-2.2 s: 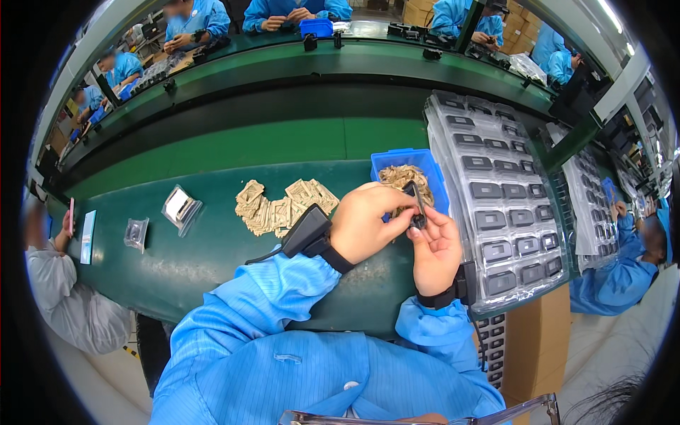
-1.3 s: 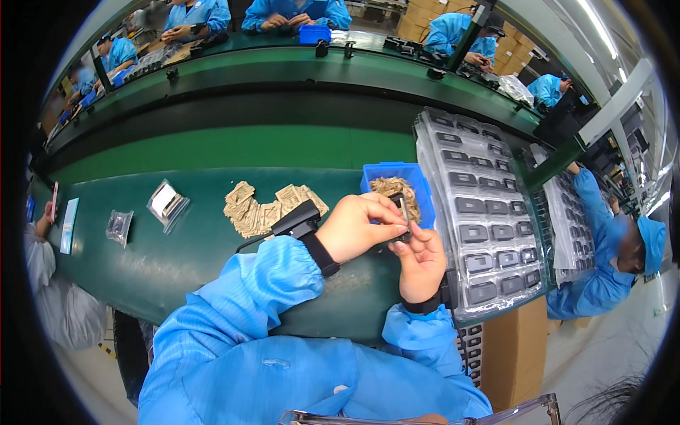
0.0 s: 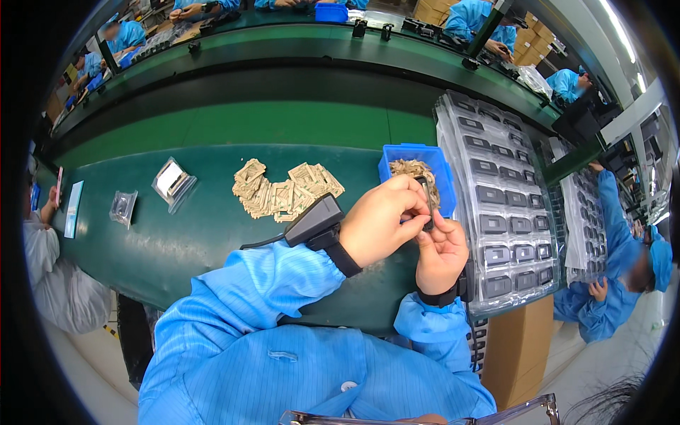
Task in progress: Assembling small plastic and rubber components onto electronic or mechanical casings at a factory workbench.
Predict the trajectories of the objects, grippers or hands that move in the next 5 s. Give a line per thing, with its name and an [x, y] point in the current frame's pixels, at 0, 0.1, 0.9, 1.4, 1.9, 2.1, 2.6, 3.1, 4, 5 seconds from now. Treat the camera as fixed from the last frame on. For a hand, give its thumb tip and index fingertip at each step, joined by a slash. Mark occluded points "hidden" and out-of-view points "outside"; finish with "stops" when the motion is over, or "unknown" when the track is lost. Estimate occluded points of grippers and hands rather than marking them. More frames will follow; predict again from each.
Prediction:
black plastic casing: [425, 204] [425, 204] [459, 204] [466, 210] [463, 211] [442, 223] [427, 235] [423, 234] [403, 248] [427, 194]
left hand: [422, 219]/[422, 213] [421, 218]/[421, 212] [405, 213]/[413, 202] [365, 270]/[386, 251] [408, 189]/[418, 177] [407, 186]/[414, 175] [409, 232]/[416, 215] [412, 229]/[418, 221] [403, 223]/[388, 222] [403, 207]/[421, 185]
right hand: [419, 234]/[432, 214] [418, 234]/[431, 214] [448, 226]/[466, 209] [447, 228]/[465, 211] [443, 223]/[460, 207] [435, 222]/[443, 205] [426, 234]/[423, 222] [438, 228]/[429, 222] [426, 227]/[401, 222] [447, 208]/[448, 189]

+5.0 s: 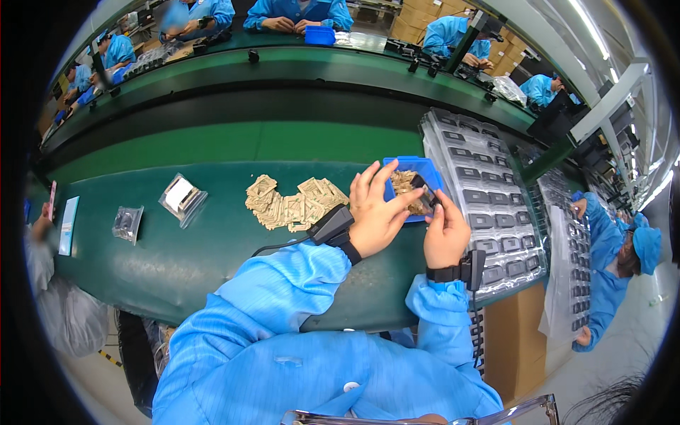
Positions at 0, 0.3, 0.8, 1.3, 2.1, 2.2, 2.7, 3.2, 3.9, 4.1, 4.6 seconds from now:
black plastic casing: [425, 195] [496, 253] [504, 146] [476, 142] stops
black plastic casing: hidden hidden hidden hidden [454, 217] [395, 292] [376, 272] stops
rectangular adhesive gasket: [357, 243] [357, 243] [357, 243] [357, 243] [357, 243] [357, 243] [351, 247] [376, 238] [423, 214] [424, 212] [428, 207]
left hand: [401, 211]/[416, 191] [401, 211]/[401, 187] [397, 214]/[398, 193] [396, 217]/[397, 198] [347, 193]/[350, 190] [343, 213]/[345, 208] [349, 239]/[353, 230] [370, 234]/[380, 224] [397, 188]/[400, 181] [404, 218]/[412, 209] [410, 215]/[408, 214]
right hand: [439, 209]/[438, 193] [513, 260]/[522, 242] [514, 151]/[518, 150] [490, 157]/[489, 155] [465, 222]/[467, 215] [415, 282]/[414, 277] [379, 244]/[381, 237] [380, 223]/[373, 225] [430, 213]/[426, 213] [431, 213]/[429, 213] [421, 221]/[424, 209]

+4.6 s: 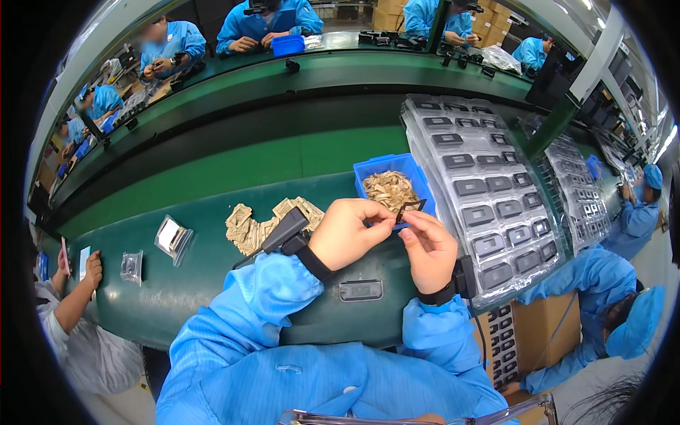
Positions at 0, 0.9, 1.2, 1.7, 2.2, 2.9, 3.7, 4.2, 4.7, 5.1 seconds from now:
black plastic casing: [361, 290] [361, 290] [361, 290] [361, 290] [361, 290] [363, 287] [359, 289] [361, 287] [371, 286] [378, 282]
rectangular adhesive gasket: [410, 211] [405, 214] [414, 222] [395, 232] [359, 284] [365, 288] [361, 290] [363, 288] [364, 278] [364, 269]
left hand: [390, 224]/[391, 222] [387, 227]/[388, 227] [380, 215]/[378, 212] [392, 236]/[398, 213] [348, 294]/[349, 286] [350, 301]/[350, 291] [347, 312]/[351, 290] [351, 311]/[352, 291] [353, 310]/[356, 301] [372, 311]/[363, 298]
right hand: [406, 228]/[407, 213] [404, 231]/[402, 221] [414, 227]/[412, 220] [404, 234]/[404, 224] [373, 298]/[376, 271] [375, 300]/[378, 269] [375, 303]/[375, 275] [377, 301]/[376, 273] [381, 296]/[381, 264] [395, 288]/[388, 246]

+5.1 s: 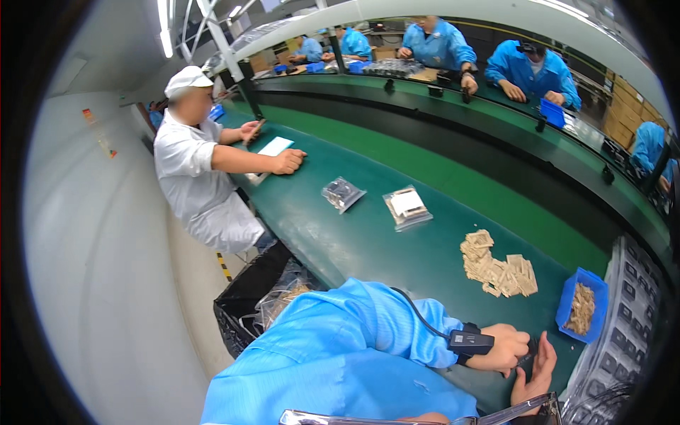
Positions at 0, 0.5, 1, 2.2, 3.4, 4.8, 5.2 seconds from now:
black plastic casing: [526, 358] [516, 348] [516, 348] [591, 315] [587, 305] [586, 324] [585, 325]
rectangular adhesive gasket: [522, 343] [527, 336] [528, 341] [584, 312] [581, 306] hidden hidden
left hand: [498, 377]/[502, 363] [518, 331]/[525, 323] [523, 340]/[524, 332] [588, 298]/[588, 297] [574, 304]/[575, 302] [570, 330]/[582, 320] [572, 329]/[581, 321]
right hand: [521, 372]/[547, 337] [529, 349]/[533, 345] [526, 346]/[529, 346] [586, 319]/[600, 306] [563, 330]/[583, 320] [584, 337]/[584, 327] [583, 338]/[584, 327]

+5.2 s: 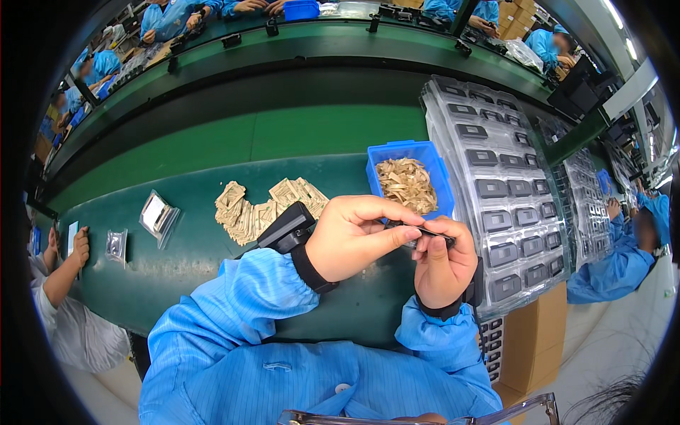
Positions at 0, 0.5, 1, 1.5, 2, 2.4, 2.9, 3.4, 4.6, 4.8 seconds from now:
black plastic casing: [419, 233] [417, 239] [397, 256] [394, 215] [403, 208] [401, 196] [398, 204] [446, 196] [413, 229] [418, 231]
left hand: [409, 236]/[418, 219] [408, 233]/[406, 223] [401, 215]/[394, 216] [388, 195]/[390, 187] [388, 207]/[388, 197] [395, 226]/[399, 213] [390, 218]/[391, 211] [381, 196]/[387, 183] [403, 220]/[415, 211] [401, 225]/[412, 218]
right hand: [435, 238]/[428, 222] [453, 227]/[438, 215] [391, 237]/[397, 190] [420, 213]/[409, 201] [410, 222]/[417, 196] [398, 234]/[407, 204] [398, 232]/[405, 211] [450, 214]/[464, 191] [437, 219]/[428, 214] [440, 213]/[427, 210]

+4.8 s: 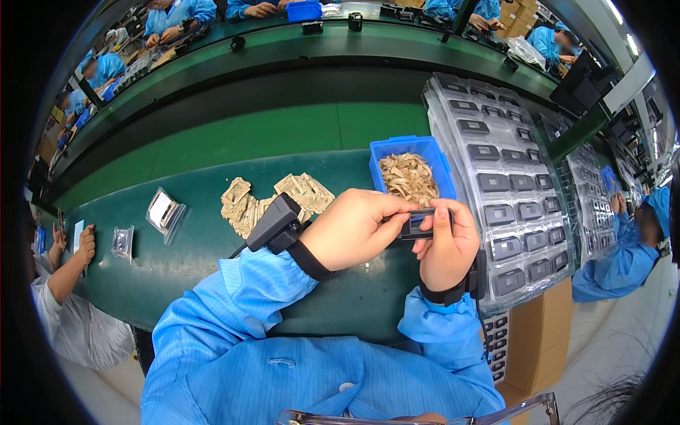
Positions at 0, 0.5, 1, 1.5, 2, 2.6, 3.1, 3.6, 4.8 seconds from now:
black plastic casing: [421, 224] [392, 255] [573, 160] [523, 124] hidden hidden hidden hidden hidden
black plastic casing: hidden hidden hidden hidden hidden [494, 159] [352, 252] [359, 262] [359, 262]
rectangular adhesive gasket: hidden hidden hidden hidden hidden hidden hidden [369, 234] [423, 203]
left hand: [404, 218]/[415, 211] [404, 236]/[384, 232] [418, 289]/[406, 282] [419, 282]/[408, 277] [384, 242]/[382, 234] [285, 199]/[285, 191] [288, 197]/[288, 189] [362, 218]/[364, 209] [415, 212]/[416, 203]
right hand: [443, 206]/[430, 203] [421, 228]/[402, 219] [578, 156]/[585, 154] [516, 126]/[528, 134] [523, 159]/[524, 156] [501, 170]/[504, 175] [359, 253]/[366, 239] [375, 216]/[363, 209] [423, 209]/[419, 208]

